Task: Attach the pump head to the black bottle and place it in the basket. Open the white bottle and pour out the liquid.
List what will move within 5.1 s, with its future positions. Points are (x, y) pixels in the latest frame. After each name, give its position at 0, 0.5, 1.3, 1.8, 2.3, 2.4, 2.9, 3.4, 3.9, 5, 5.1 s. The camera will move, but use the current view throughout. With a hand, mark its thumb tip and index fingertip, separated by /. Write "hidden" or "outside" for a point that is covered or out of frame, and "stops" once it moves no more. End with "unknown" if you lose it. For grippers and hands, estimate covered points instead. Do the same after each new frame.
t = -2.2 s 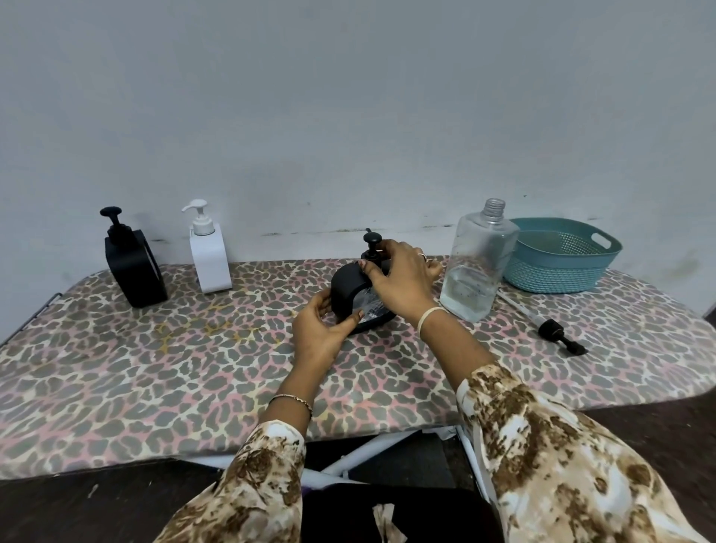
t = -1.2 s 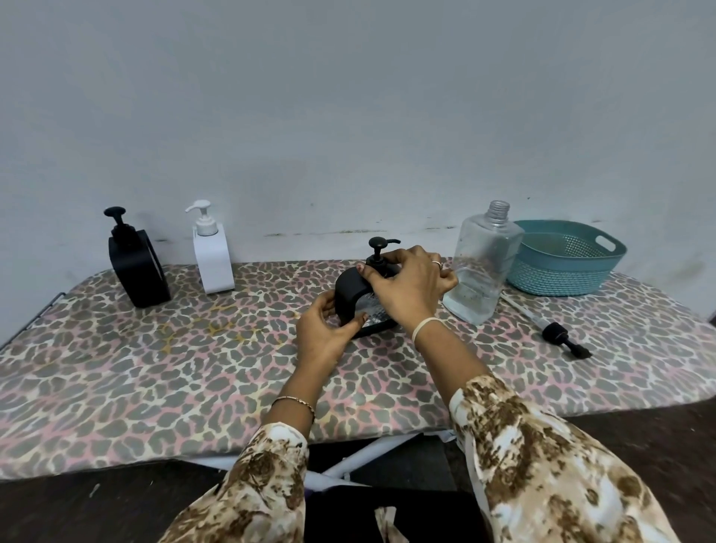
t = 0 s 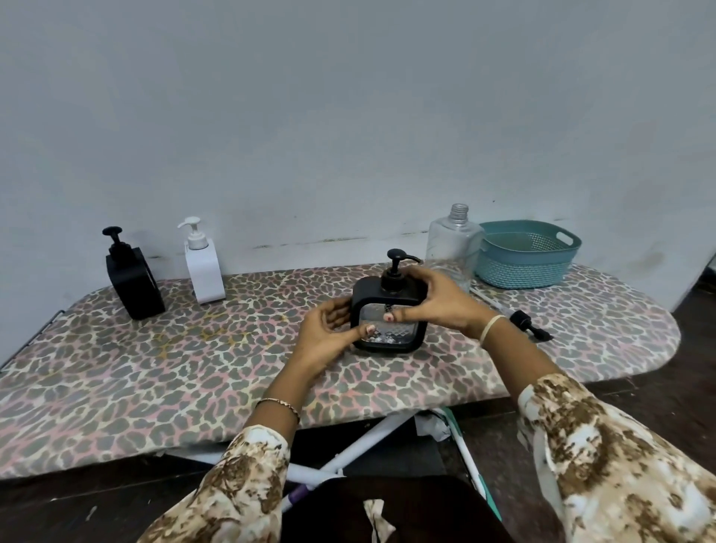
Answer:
black pump bottle with clear window: (389, 313) (514, 295) (551, 215) (540, 245) stops
white dispenser bottle: (205, 272) (205, 272) (205, 272) (205, 272) (205, 272) (205, 272) (205, 272) (205, 272) (205, 272) (306, 281) (325, 287)
white pump head: (195, 232) (195, 232) (195, 232) (195, 232) (195, 232) (195, 232) (195, 232) (195, 232) (195, 232) (300, 244) (322, 248)
left hand: (372, 335)/(354, 304) (495, 307)/(486, 278) (522, 267)/(491, 234) (522, 264)/(489, 229) (520, 263)/(490, 231) (525, 261)/(502, 231) (475, 288)/(471, 272) (301, 310)/(281, 295) (232, 280)/(179, 272) (320, 302)/(296, 284) (337, 308)/(315, 289)
right hand: (391, 318)/(391, 279) (522, 282)/(528, 251) (548, 193)/(571, 186) (533, 225)/(557, 226) (546, 221)/(587, 217) (552, 221)/(589, 215) (489, 261)/(495, 260) (358, 310)/(358, 306) (304, 304)/(308, 298) (349, 286)/(337, 265) (358, 278)/(346, 254)

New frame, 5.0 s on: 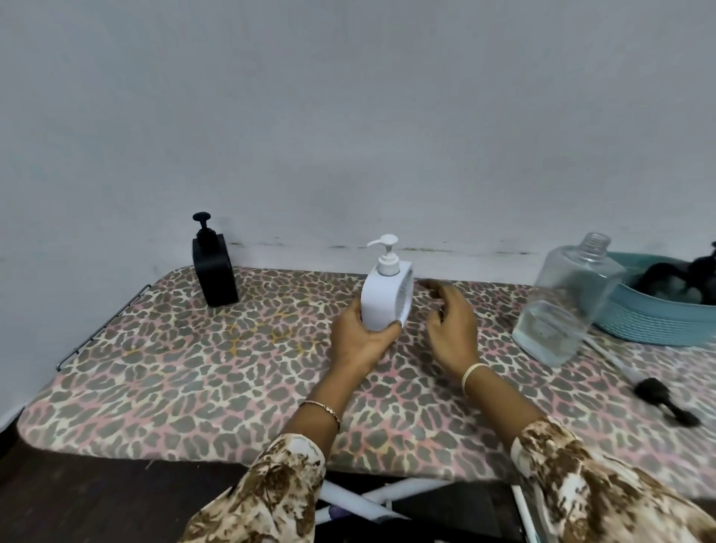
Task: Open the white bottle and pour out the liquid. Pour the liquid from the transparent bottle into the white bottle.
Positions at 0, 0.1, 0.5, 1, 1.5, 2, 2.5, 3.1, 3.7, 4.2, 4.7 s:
white dispenser bottle: (387, 298) (407, 308) (435, 320) stops
white pump head: (387, 255) (412, 264) (446, 278) (450, 277) (452, 280) (451, 279) (449, 279) (494, 235) (534, 351) (529, 371) (529, 371)
left hand: (400, 324)/(375, 298) (419, 335)/(395, 307) (451, 352)/(426, 323) (456, 348)/(430, 318) (448, 353)/(423, 324) (449, 352)/(422, 324) stops
right hand: (435, 311)/(424, 284) (449, 304)/(438, 274) (439, 293)/(451, 277) (437, 282)/(450, 282) (429, 292)/(452, 277) (434, 291)/(449, 280) (435, 296)/(446, 275) (479, 250)/(487, 238) (521, 361)/(538, 345) (547, 334)/(596, 329) (530, 306)/(579, 285)

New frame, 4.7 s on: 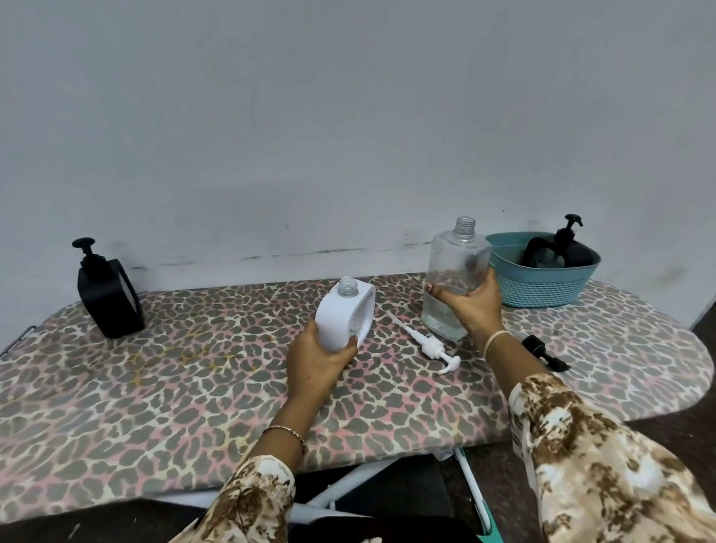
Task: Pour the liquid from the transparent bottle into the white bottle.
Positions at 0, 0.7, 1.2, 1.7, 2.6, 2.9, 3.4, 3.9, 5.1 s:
large transparent bottle: (455, 281) (424, 284) (428, 285) (428, 285) (430, 279) stops
right hand: (426, 289)/(467, 264) (422, 303)/(429, 257) (436, 303)/(417, 257) (435, 301)/(414, 257) (442, 283)/(415, 252) stops

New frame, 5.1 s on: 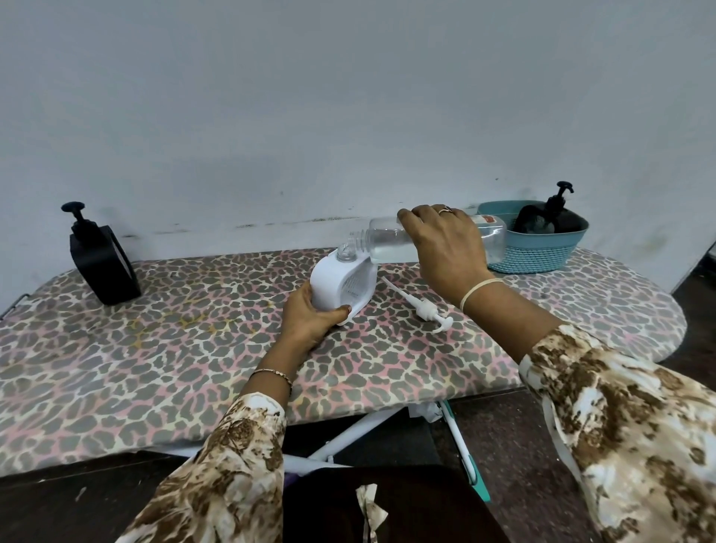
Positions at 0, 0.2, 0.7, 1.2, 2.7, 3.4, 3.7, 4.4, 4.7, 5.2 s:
large transparent bottle: (430, 240) (430, 239) (431, 239) (431, 238) (431, 236) (431, 235) (431, 235) (434, 247) (428, 248) (460, 245)
right hand: (436, 246)/(414, 220) (437, 246)/(413, 218) (437, 245)/(413, 216) (437, 243)/(412, 215) (438, 245)/(414, 220) (437, 243)/(412, 217) (438, 243)/(412, 217) (440, 250)/(417, 218) (413, 256)/(430, 219) (434, 245)/(469, 237)

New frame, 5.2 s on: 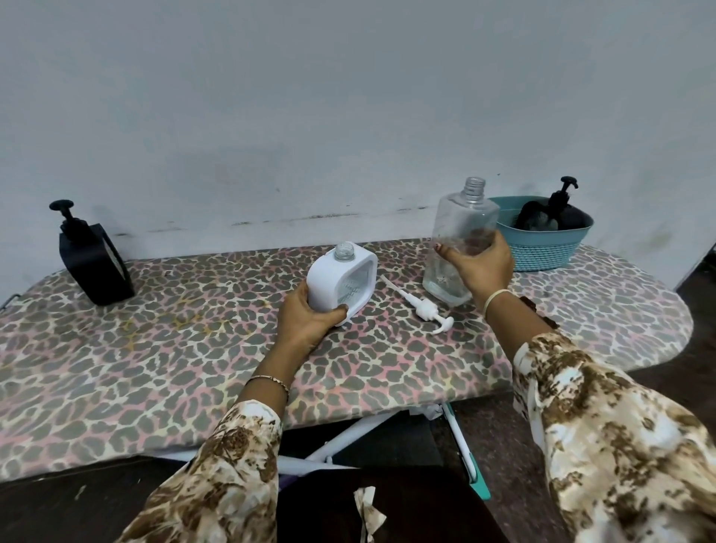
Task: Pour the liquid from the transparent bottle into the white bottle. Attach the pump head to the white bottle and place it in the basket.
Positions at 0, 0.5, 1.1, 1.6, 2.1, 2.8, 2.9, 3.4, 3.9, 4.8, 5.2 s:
white pump head: (426, 310) (423, 306) (442, 300) (409, 180) (350, 218) (345, 236) stops
left hand: (348, 313)/(323, 283) (349, 312)/(320, 283) (340, 309)/(307, 286) (339, 310)/(306, 283) (339, 309)/(308, 282) (339, 304)/(310, 282) (340, 303)/(311, 282) (339, 306)/(310, 281) (339, 308)/(311, 283) (339, 306)/(311, 282) (342, 307)/(315, 288)
right hand: (434, 243)/(470, 234) (419, 309)/(500, 297) (449, 295)/(466, 287) (424, 156)/(426, 143) (358, 201)/(352, 187) (328, 249)/(346, 236) (341, 250)/(342, 236) (337, 248)/(350, 236) (339, 244)/(360, 243) (336, 244)/(361, 250) (340, 245)/(358, 253)

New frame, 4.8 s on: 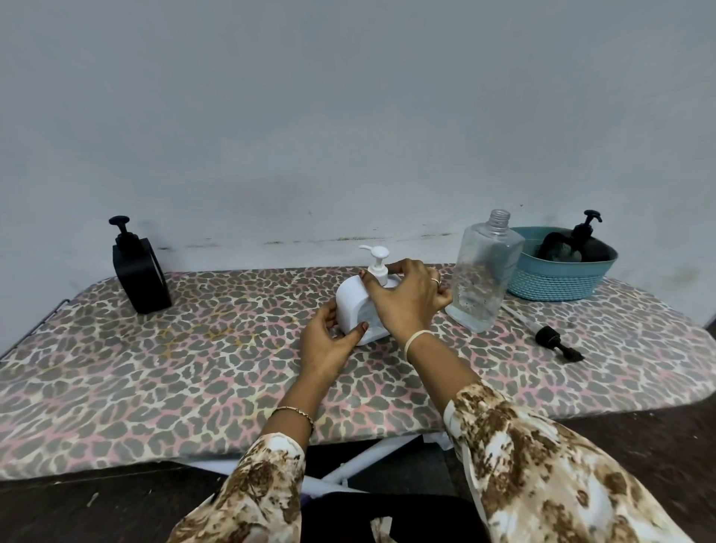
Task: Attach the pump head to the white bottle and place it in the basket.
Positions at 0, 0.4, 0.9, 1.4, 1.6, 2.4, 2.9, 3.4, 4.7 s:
white dispenser bottle: (364, 308) (365, 308) (370, 308) (405, 326) (444, 339) (601, 251) (581, 223) (558, 247) (570, 254)
white pump head: (378, 262) (378, 261) (382, 267) (409, 279) (449, 286) (625, 193) (597, 180) (569, 222) (578, 226)
left hand: (365, 326)/(339, 302) (369, 327)/(343, 307) (389, 337)/(359, 311) (415, 375)/(390, 332) (444, 383)/(422, 336) (576, 314)/(548, 276) (576, 284)/(533, 248) (549, 280)/(514, 242) (567, 283)/(545, 244)
right hand: (366, 266)/(389, 273) (370, 268)/(386, 276) (353, 283)/(384, 271) (389, 307)/(402, 285) (426, 313)/(438, 285) (591, 223)/(614, 204) (570, 204)/(593, 194) (550, 235)/(571, 233) (582, 261)/(590, 254)

